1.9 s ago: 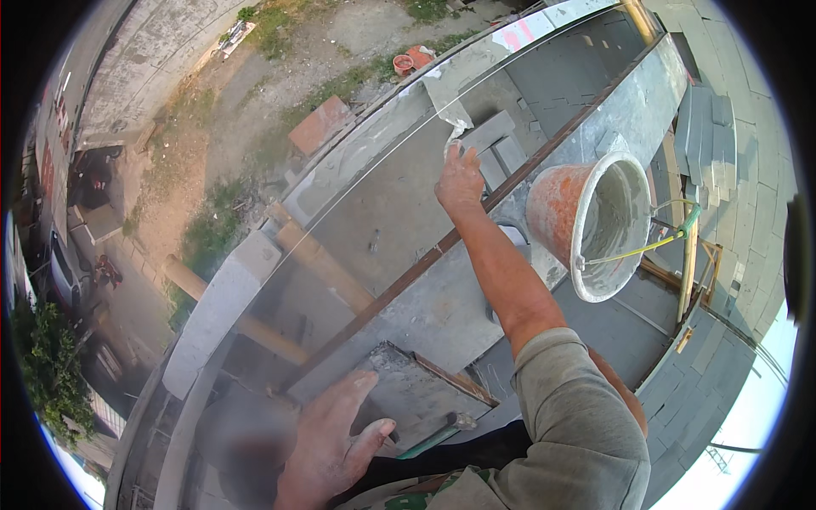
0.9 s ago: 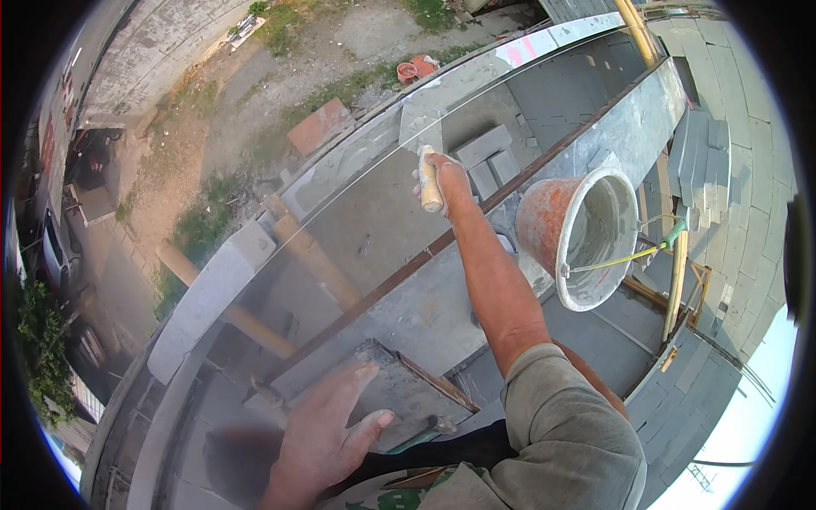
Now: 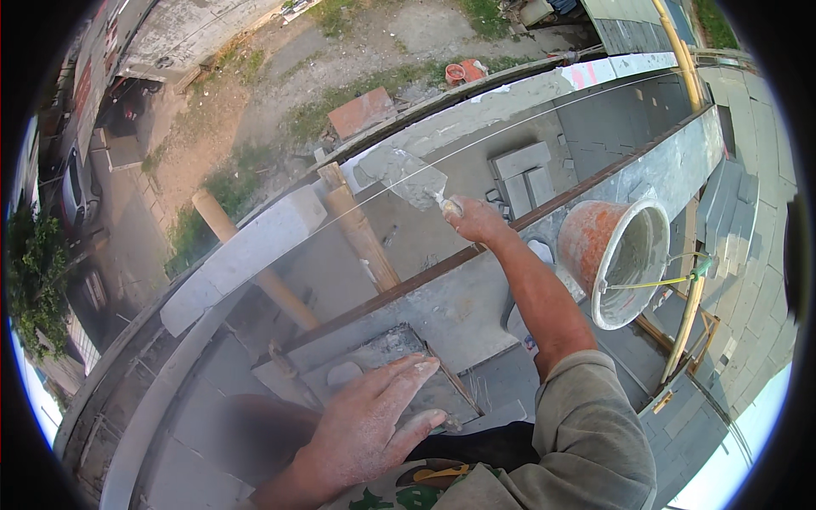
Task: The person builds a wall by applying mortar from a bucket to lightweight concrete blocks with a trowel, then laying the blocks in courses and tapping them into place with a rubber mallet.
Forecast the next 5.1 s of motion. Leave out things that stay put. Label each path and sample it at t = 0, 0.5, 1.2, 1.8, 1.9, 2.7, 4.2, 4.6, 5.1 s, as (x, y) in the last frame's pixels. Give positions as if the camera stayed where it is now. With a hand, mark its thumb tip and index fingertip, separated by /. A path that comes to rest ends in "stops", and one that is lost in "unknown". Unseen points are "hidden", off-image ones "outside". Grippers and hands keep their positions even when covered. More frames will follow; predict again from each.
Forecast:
steel trowel with wooden handle: (431, 194) (467, 197) (473, 174) (534, 143) (540, 130) (498, 213) (644, 303) (694, 322) (716, 370)
orange mortar bucket with green handle: (616, 259) (616, 259) (616, 259) (616, 259) (616, 259) (616, 259) (619, 260) (670, 278) (714, 333)
right hand: (446, 213)/(455, 205) (473, 212)/(485, 210) (485, 175)/(471, 185) (537, 144)/(522, 154) (540, 128)/(528, 139) (503, 225)/(499, 228) (668, 324)/(660, 308) (715, 353)/(706, 334) (739, 395)/(742, 380)

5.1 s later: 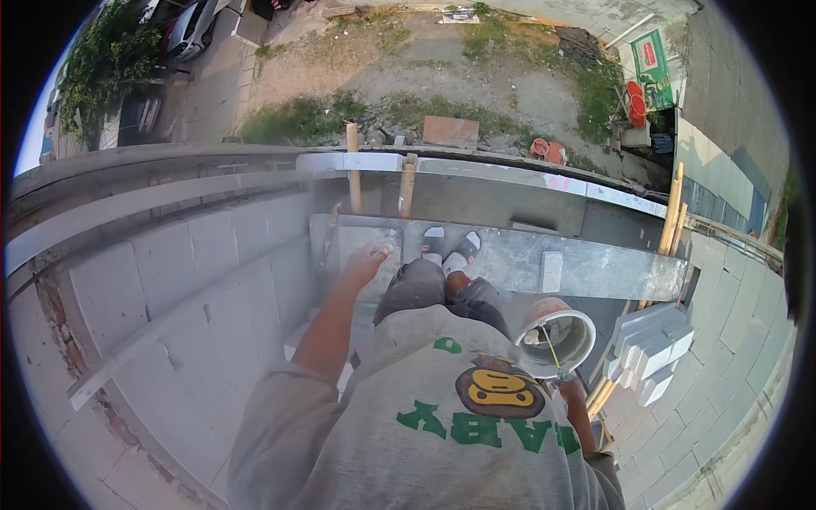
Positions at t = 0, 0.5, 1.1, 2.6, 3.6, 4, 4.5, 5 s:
steel trowel with wooden handle: (535, 338) hidden hidden (629, 310) hidden hidden hidden hidden
orange mortar bucket with green handle: (555, 339) (545, 379) (560, 357) (615, 324) (662, 293) hidden hidden hidden
left hand: (387, 254)/(383, 254) (344, 291)/(344, 293) (442, 206)/(438, 208) (633, 234)/(616, 228) (607, 284)/(592, 280) (463, 364)/(464, 368) (413, 385)/(422, 371) (412, 371)/(420, 356)
right hand: (557, 383)/(566, 383) (556, 414)/(553, 419) (568, 380)/(562, 385) (622, 334)/(615, 339) (675, 269)/(677, 271) (669, 214)/(670, 215) (584, 197)/(588, 197) (494, 251)/(497, 245)

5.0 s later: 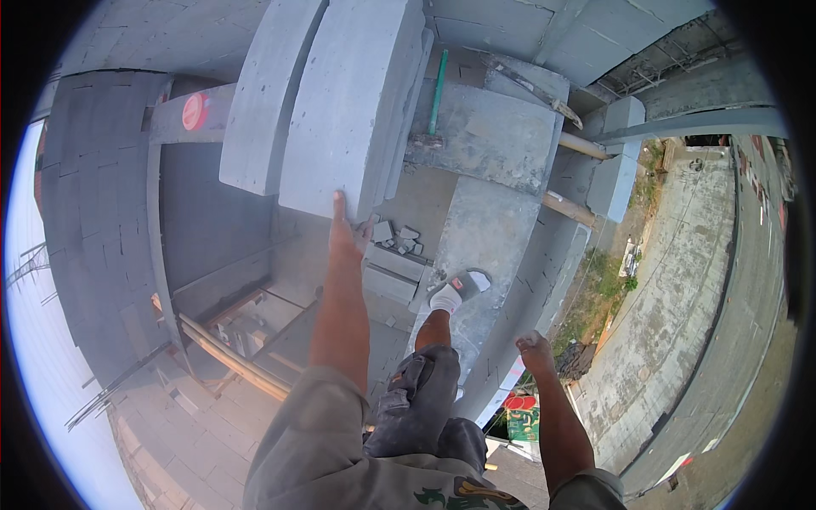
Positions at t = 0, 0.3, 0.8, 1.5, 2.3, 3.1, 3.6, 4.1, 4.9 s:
light grey concrete block: (351, 105) (369, 115) (409, 160) (528, 444) (561, 435) (584, 319) (579, 304) (575, 294) (576, 292)
left hand: (338, 193)/(356, 200) (377, 218)/(401, 221) (409, 305)/(437, 311) (479, 404)/(497, 406) (528, 386)/(525, 388) (549, 304)/(548, 308) unknown
right hand: (519, 338)/(521, 339) (435, 187)/(468, 175) (407, 200)/(458, 165) (481, 506)/(529, 489) (526, 461)/(561, 459) (571, 344)/(595, 345) (562, 326)/(586, 326) (561, 319)/(584, 318) (558, 317)/(582, 316)

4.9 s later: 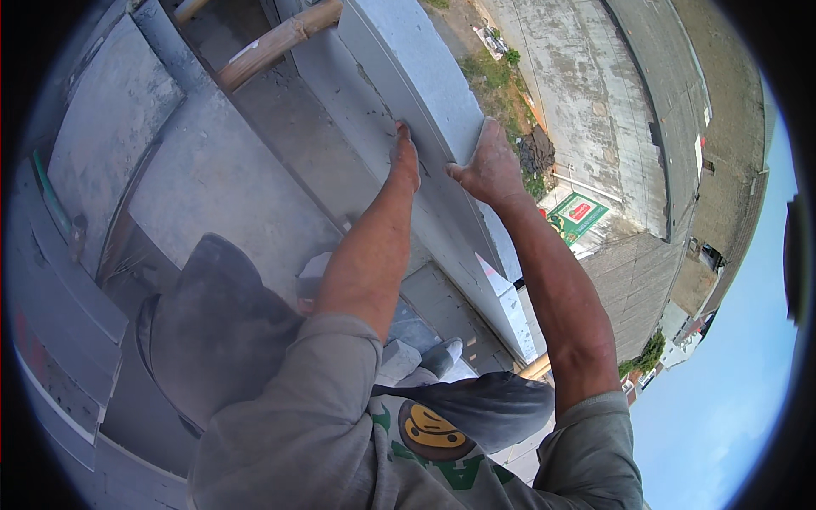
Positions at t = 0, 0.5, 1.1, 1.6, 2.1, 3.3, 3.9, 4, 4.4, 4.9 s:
light grey concrete block: (431, 108) (427, 106) (437, 107) (429, 111) (427, 108) (427, 111) (434, 126) (429, 127) stops
right hand: (451, 171)/(485, 129) (450, 171)/(482, 131) (458, 165)/(488, 126) (454, 166)/(484, 125) (452, 168)/(483, 127) (451, 166)/(482, 119) (486, 174)/(521, 144) (507, 193)/(533, 174) (514, 237)/(504, 236) (512, 235)/(501, 245)

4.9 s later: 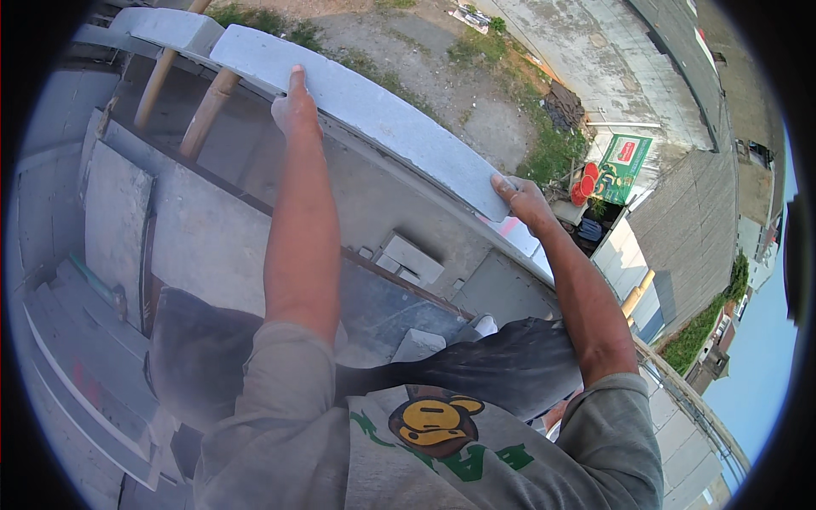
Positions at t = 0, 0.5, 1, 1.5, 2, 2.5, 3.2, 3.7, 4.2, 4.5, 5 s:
light grey concrete block: (370, 115) (364, 113) (362, 109) (336, 122) (331, 122) (308, 109) (314, 98) (308, 106) (308, 106) (308, 106) (375, 110)
rubber mallet with green handle: (99, 286) (99, 286) (99, 286) (99, 286) (99, 286) (99, 286) (99, 261) (99, 262) (393, 209) (489, 244) (468, 202)
left hand: (298, 66)/(300, 89) (297, 65)/(298, 87) (300, 67)/(299, 88) (296, 76)/(279, 104) (115, 144)/(107, 158) (135, 276)/(120, 280) (135, 288)/(119, 288) (127, 279)/(126, 278) (276, 274)/(297, 204) (309, 28)/(268, 11) (348, 84)/(318, 105)
right hand: (493, 178)/(495, 195) (493, 176)/(494, 194) (494, 177)/(493, 189) (493, 172)/(498, 183) (489, 168)/(503, 172) (518, 177)/(522, 182) (513, 182)/(517, 187) (499, 157)/(516, 145) (370, 210)/(351, 162) (469, 247)/(475, 235) (449, 168)/(449, 192)

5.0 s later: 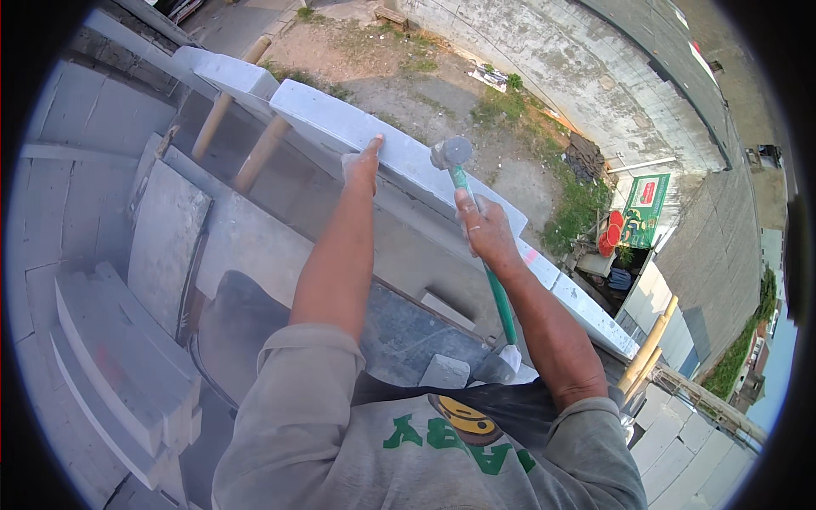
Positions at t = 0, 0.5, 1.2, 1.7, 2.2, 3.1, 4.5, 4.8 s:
light grey concrete block: (402, 159) (398, 154) (400, 153) (397, 157) (395, 159) (385, 151) (372, 142) (373, 140)
rubber mallet with green handle: (472, 210) (437, 176) (439, 181) (428, 160) (418, 161) (368, 106) (352, 108) (361, 122)
left hand: (379, 136)/(354, 155) (382, 140)/(371, 153) (379, 140)/(367, 150) (375, 140)/(364, 150) (373, 141)/(363, 151) (384, 139)/(366, 152) stops
right hand: (459, 193)/(462, 217) (438, 173)/(451, 191) (432, 167)/(439, 187) (428, 157)/(435, 174) (425, 162)/(435, 182) (375, 103)/(392, 123) (359, 111)/(376, 126) (367, 124)/(391, 137)

